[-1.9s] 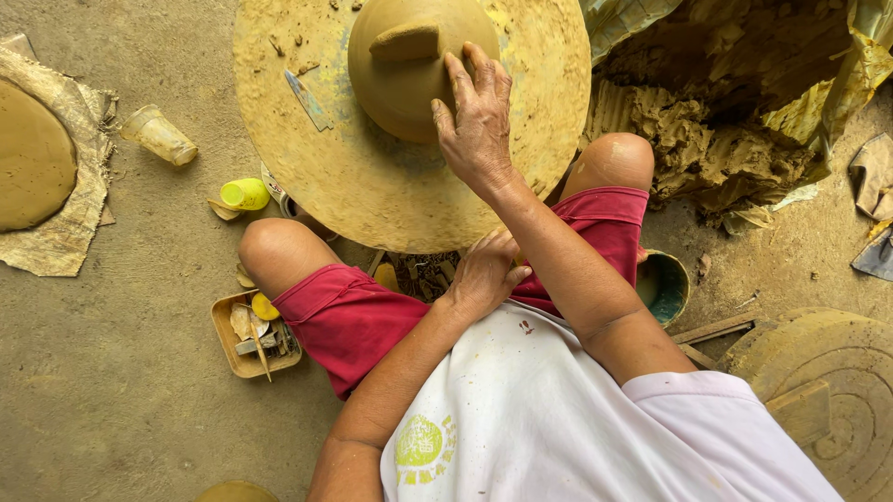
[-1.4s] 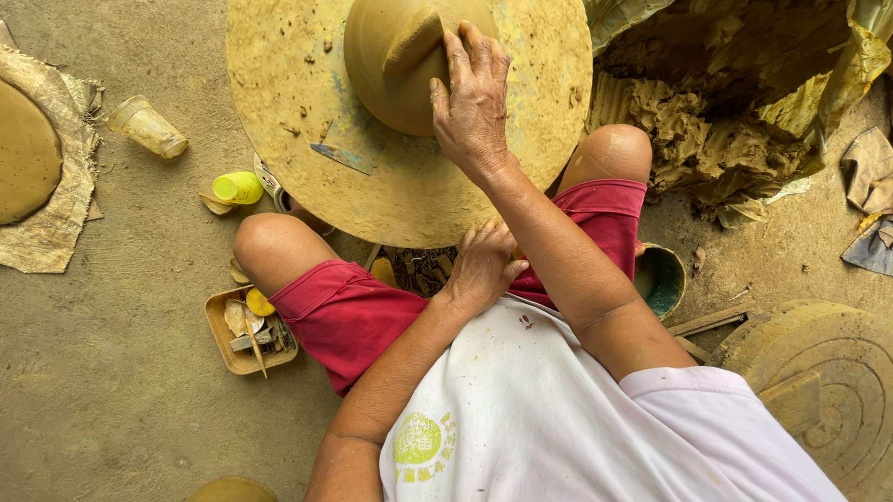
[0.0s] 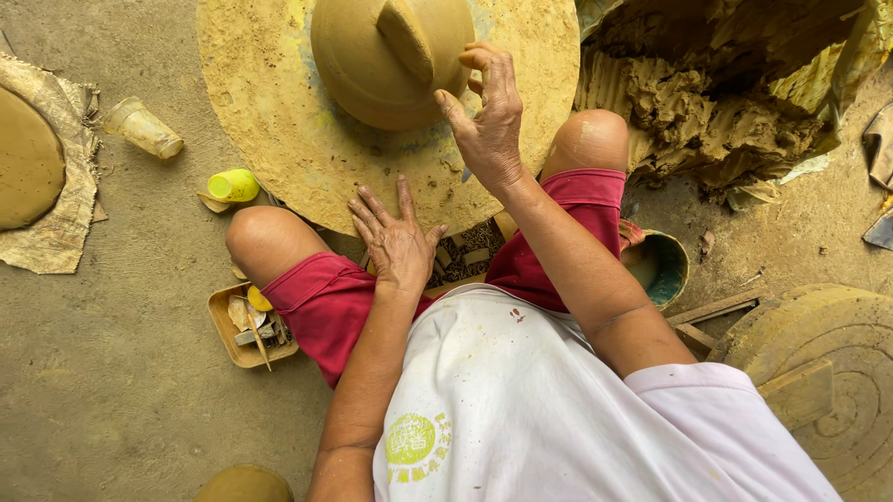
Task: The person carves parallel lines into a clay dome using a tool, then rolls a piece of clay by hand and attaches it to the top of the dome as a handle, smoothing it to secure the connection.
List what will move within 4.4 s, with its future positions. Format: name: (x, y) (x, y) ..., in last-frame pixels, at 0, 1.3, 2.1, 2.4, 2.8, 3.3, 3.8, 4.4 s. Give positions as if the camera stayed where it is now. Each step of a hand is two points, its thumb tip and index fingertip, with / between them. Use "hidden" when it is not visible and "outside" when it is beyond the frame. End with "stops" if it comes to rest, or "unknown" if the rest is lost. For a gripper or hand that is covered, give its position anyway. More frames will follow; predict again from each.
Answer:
round clay-stained pottery wheel: (388, 89) (382, 96) (377, 106) (377, 106) (377, 106) (382, 97) stops
left hand: (446, 226)/(398, 174) (445, 233)/(405, 174) (446, 230)/(411, 172) (446, 229)/(410, 172) (448, 230)/(412, 173) (448, 222)/(417, 177) (457, 230)/(434, 180) (463, 239)/(443, 195)
right hand: (444, 95)/(462, 67) (398, 42)/(394, 17) (416, 59)/(418, 50) (424, 75)/(425, 65) (461, 90)/(463, 95) (445, 103)/(411, 67) (423, 89)/(380, 22) (451, 94)/(396, 41)

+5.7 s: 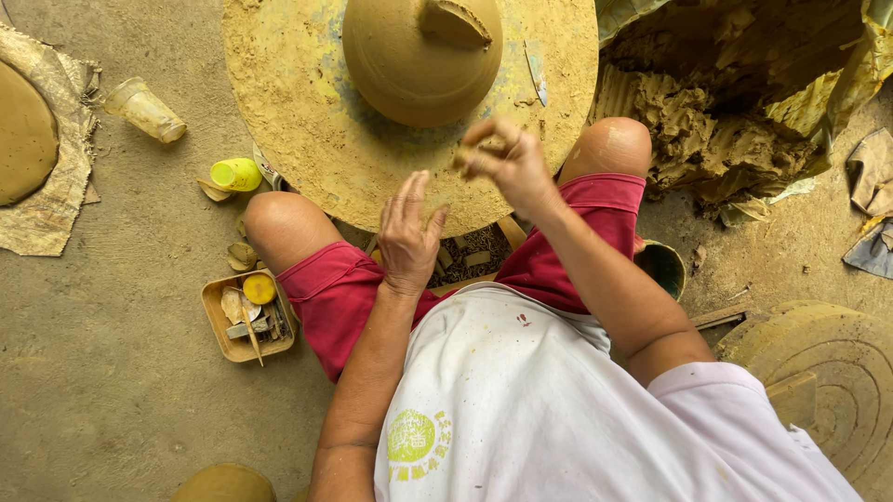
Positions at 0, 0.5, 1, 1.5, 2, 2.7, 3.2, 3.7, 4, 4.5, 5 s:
small lump of clay: (460, 163) (454, 192) (436, 151) (438, 135) (426, 126) (381, 100) stops
left hand: (451, 207)/(425, 173) (460, 196)/(451, 171) (450, 154)/(442, 134) (446, 143)/(436, 123) (432, 129)/(424, 116) (390, 106)/(375, 92) stops
right hand: (468, 150)/(468, 145) (460, 184)/(458, 177) (445, 142)/(449, 136) (451, 126)/(454, 111) (470, 102)/(468, 104) (495, 34)/(496, 26) (477, 12)/(477, 10) (465, 52)/(465, 19) (454, 69)/(462, 26) (435, 67)/(465, 12) (427, 80)/(461, 27)

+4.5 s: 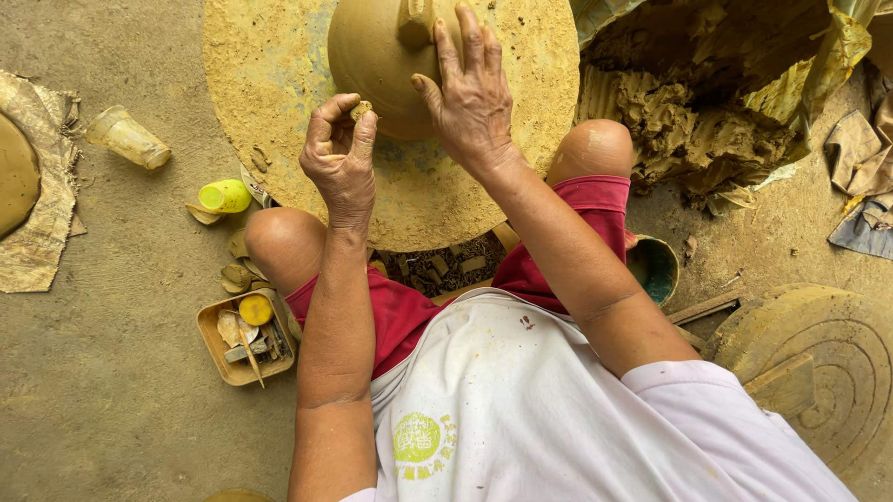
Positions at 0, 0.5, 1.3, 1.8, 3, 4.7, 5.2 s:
round clay-stained pottery wheel: (391, 96) (391, 96) (391, 96) (391, 96) (391, 96) (380, 116) (379, 118)
clay dome with ridge handle: (406, 61) (407, 62) (407, 62) (406, 62) (404, 74) (393, 85) (391, 83)
small lump of clay: (360, 110) (361, 112) (360, 110) (357, 108) (325, 125) (292, 128) (295, 129)
left hand: (370, 115)/(354, 100) (370, 115)/(355, 101) (371, 116)/(355, 101) (366, 114)/(350, 100) (335, 123)/(325, 118) (301, 127)/(294, 115) (304, 125)/(298, 115)
right hand: (418, 76)/(446, 22) (412, 90)/(442, 36) (403, 102)/(440, 41) (390, 110)/(429, 62) (423, 83)/(447, 32) (443, 37)/(440, 30) (423, 44)/(427, 43)

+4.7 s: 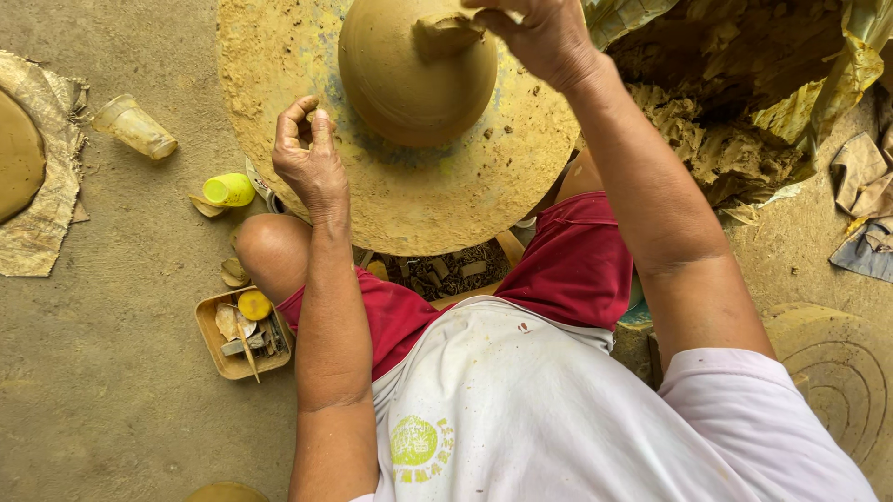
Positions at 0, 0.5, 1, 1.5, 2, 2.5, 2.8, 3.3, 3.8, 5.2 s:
small lump of clay: (313, 113) (315, 113) (314, 114) (385, 132) (370, 115) (367, 108) (367, 109) (370, 108) (421, 142) (383, 122)
left hand: (322, 111)/(314, 100) (324, 109)/(319, 99) (324, 112)/(317, 102) (397, 142)/(385, 117) (371, 122)/(369, 106) (361, 112)/(354, 97) (360, 110)/(356, 96) (366, 111)/(361, 95) (412, 133)/(412, 121) (372, 114)/(371, 106)
right hand: (465, 22)/(463, 15) (447, 29)/(451, 27) (465, 50)/(474, 50) (463, 126)/(480, 111) (474, 73)/(470, 71) (445, 33)/(442, 26) (449, 46)/(450, 43) (462, 106)/(468, 113) (422, 156)/(441, 113) (462, 85)/(448, 76)

